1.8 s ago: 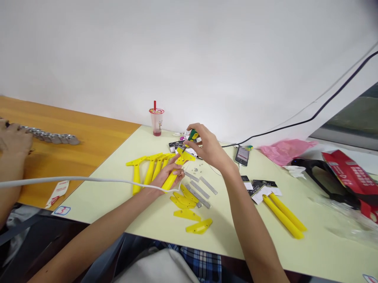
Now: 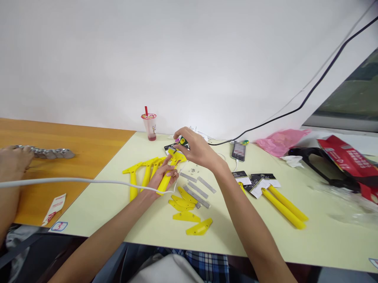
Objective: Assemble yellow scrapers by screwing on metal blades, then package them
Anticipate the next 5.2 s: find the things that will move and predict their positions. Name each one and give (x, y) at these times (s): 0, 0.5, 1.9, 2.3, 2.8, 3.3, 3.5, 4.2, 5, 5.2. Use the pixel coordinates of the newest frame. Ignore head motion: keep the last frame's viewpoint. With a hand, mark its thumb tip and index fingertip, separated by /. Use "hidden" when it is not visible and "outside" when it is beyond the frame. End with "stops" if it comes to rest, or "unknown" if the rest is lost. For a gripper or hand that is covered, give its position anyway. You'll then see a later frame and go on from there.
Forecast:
yellow scraper with fitted blade: (169, 171) (169, 170) (168, 172) (168, 171) (168, 172) (169, 172) (169, 172) (163, 169) (178, 166) (178, 165)
green and yellow screwdriver: (182, 142) (182, 141) (179, 143) (181, 141) (180, 142) (181, 142) (181, 142) (212, 131) (211, 145) (206, 146)
left hand: (175, 167)/(172, 154) (175, 166)/(172, 154) (174, 166)/(170, 154) (174, 165)/(170, 154) (174, 166)/(171, 153) (175, 166)/(172, 154) (175, 167)/(172, 154) (164, 170)/(165, 151) (183, 173)/(185, 163) (183, 172)/(185, 162)
right hand: (179, 144)/(176, 141) (178, 144)/(175, 137) (180, 148)/(175, 142) (179, 145)/(178, 140) (177, 146)/(176, 141) (176, 146)/(177, 144) (176, 146)/(178, 143) (204, 133)/(203, 124) (204, 146)/(202, 142) (203, 149)/(197, 146)

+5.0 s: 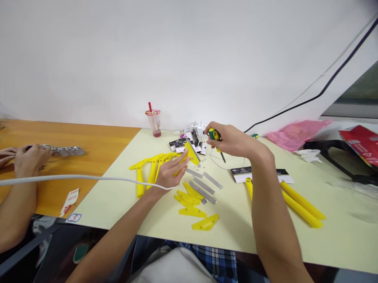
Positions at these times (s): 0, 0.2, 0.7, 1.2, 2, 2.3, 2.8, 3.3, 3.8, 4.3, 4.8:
yellow scraper with fitted blade: (183, 161) (183, 161) (161, 142) (155, 92) (207, 129) (212, 136) (213, 145) (213, 143) (195, 132) (177, 113) (191, 128)
green and yellow screwdriver: (216, 139) (212, 141) hidden hidden (219, 175) (217, 177) (223, 176) (220, 175) (211, 154) (214, 131) (224, 133)
black and white packaging card: hidden hidden (183, 144) (189, 130) (206, 164) (203, 167) (203, 168) (203, 162) (187, 150) (186, 137) (188, 139)
left hand: (188, 168)/(190, 159) (188, 168)/(190, 157) (165, 130)/(162, 127) (159, 80)/(157, 79) (212, 138)/(219, 103) (218, 136)/(220, 107) (227, 144)/(225, 136) (224, 146)/(227, 134) (201, 137)/(204, 133) (184, 107)/(181, 101) (194, 102)/(194, 96)
right hand: (209, 141)/(207, 137) (208, 144)/(202, 141) (188, 151)/(187, 141) (197, 135)/(193, 125) (213, 172)/(212, 168) (212, 173)/(208, 167) (220, 170)/(213, 165) (214, 169)/(212, 169) (200, 153)/(196, 156) (202, 130)/(198, 135) (209, 131)/(204, 137)

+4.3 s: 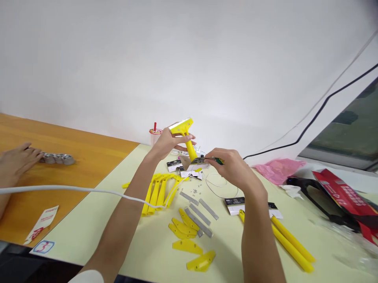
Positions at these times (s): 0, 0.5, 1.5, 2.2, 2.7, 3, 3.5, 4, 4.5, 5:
yellow scraper with fitted blade: (187, 141) (197, 155) (195, 169) (204, 144) (204, 152) (205, 152) (207, 155) (206, 156) (194, 173) (199, 165)
green and yellow screwdriver: (219, 161) (229, 166) (221, 161) (228, 158) (220, 165) (220, 165) (222, 171) (223, 177) (224, 184) (222, 180)
black and white packaging card: (193, 163) (192, 165) (195, 155) (196, 133) (202, 136) (202, 136) (207, 151) (204, 156) (206, 142) (198, 138)
left hand: (196, 138)/(191, 130) (206, 135)/(203, 129) (199, 155)/(198, 155) (203, 129)/(198, 128) (211, 127)/(206, 129) (199, 118)/(205, 124) (218, 136)/(213, 131) (212, 125)/(213, 130) (213, 136)/(204, 121) (202, 128)/(195, 118)
right hand: (208, 159)/(204, 163) (215, 162)/(211, 166) (211, 153)/(206, 154) (206, 153)/(214, 141) (204, 162)/(206, 165) (205, 163)/(209, 165) (202, 166)/(198, 161) (201, 168)/(200, 163) (197, 172)/(196, 167) (197, 169)/(192, 169)

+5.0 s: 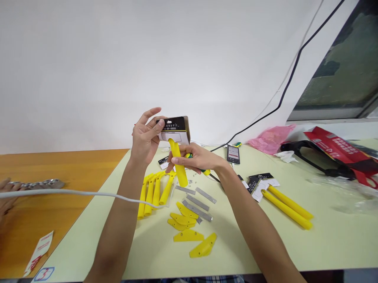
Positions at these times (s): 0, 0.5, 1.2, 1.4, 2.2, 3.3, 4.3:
yellow scraper with fitted blade: (178, 157) (175, 148) (231, 179) (248, 199) (259, 206) (272, 206) (272, 206)
green and yellow screwdriver: (200, 167) (190, 151) hidden hidden hidden hidden hidden
black and white packaging card: (174, 130) (164, 142) (209, 166) (226, 182) (241, 185) (250, 183) (250, 183)
yellow T-shaped scraper handle: hidden hidden (136, 195) (136, 195) (136, 195) (136, 195) (110, 175)
left hand: (165, 119)/(160, 110) (154, 108)/(173, 113) (177, 131)/(178, 130) (179, 138)/(181, 134) (139, 134)/(144, 134) (151, 167)/(150, 168) (120, 179)/(115, 165)
right hand: (169, 162)/(170, 163) (172, 155)/(176, 153) (221, 180)/(219, 171) (233, 195)/(237, 189) (247, 206)/(245, 192) (228, 168)/(234, 161) (228, 169)/(234, 161)

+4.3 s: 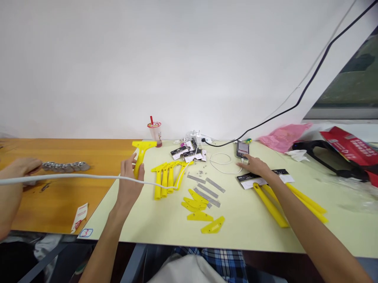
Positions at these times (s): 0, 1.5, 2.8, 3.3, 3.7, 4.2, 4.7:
green and yellow screwdriver: hidden hidden (197, 150) (254, 130) (237, 135) (232, 134) (237, 123)
yellow T-shaped scraper handle: (140, 159) (180, 169) (188, 178) (225, 151) (226, 164) (222, 156) (224, 127)
grey metal blade: (216, 185) (219, 184) (197, 160) (242, 136) (235, 147) (230, 144) (226, 122)
yellow plastic clamp plate: (214, 226) (214, 226) (214, 226) (214, 226) (223, 236) (215, 177) (212, 125)
left hand: (143, 164)/(138, 152) (184, 156)/(191, 160) (188, 161)/(197, 171) (188, 192)/(179, 204) (227, 255)/(241, 249) (215, 177)/(218, 170) (222, 119)/(216, 109)
right hand: (237, 163)/(244, 156) (210, 183)/(213, 181) (185, 155)/(187, 157) (229, 127)/(235, 131) (218, 138)/(224, 142) (216, 135)/(220, 141) (223, 116)/(223, 121)

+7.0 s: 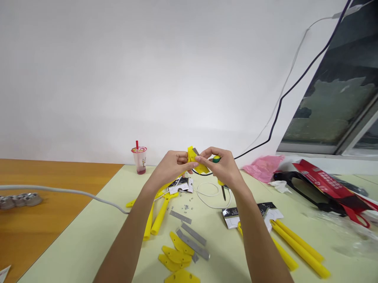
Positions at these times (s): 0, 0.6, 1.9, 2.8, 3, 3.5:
green and yellow screwdriver: (219, 168) (218, 168) (218, 169) (217, 174) (203, 179) (196, 182)
yellow T-shaped scraper handle: (183, 171) (182, 171) (181, 172) (177, 184) (179, 217) (163, 224)
grey metal blade: (197, 153) (198, 149) (198, 156) (194, 155) (190, 185) (167, 194)
yellow plastic clamp plate: (198, 161) (198, 160) (195, 159) (194, 163) (189, 190) (166, 200)
left hand: (202, 164)/(200, 166) (202, 165)/(200, 166) (202, 162)/(201, 161) (200, 165)/(198, 163) (193, 190)/(192, 195) (170, 199)/(169, 205)
right hand: (194, 156)/(199, 161) (197, 153)/(199, 156) (198, 152)/(197, 155) (193, 158)/(195, 163) (185, 186)/(191, 190) (190, 181)/(183, 174)

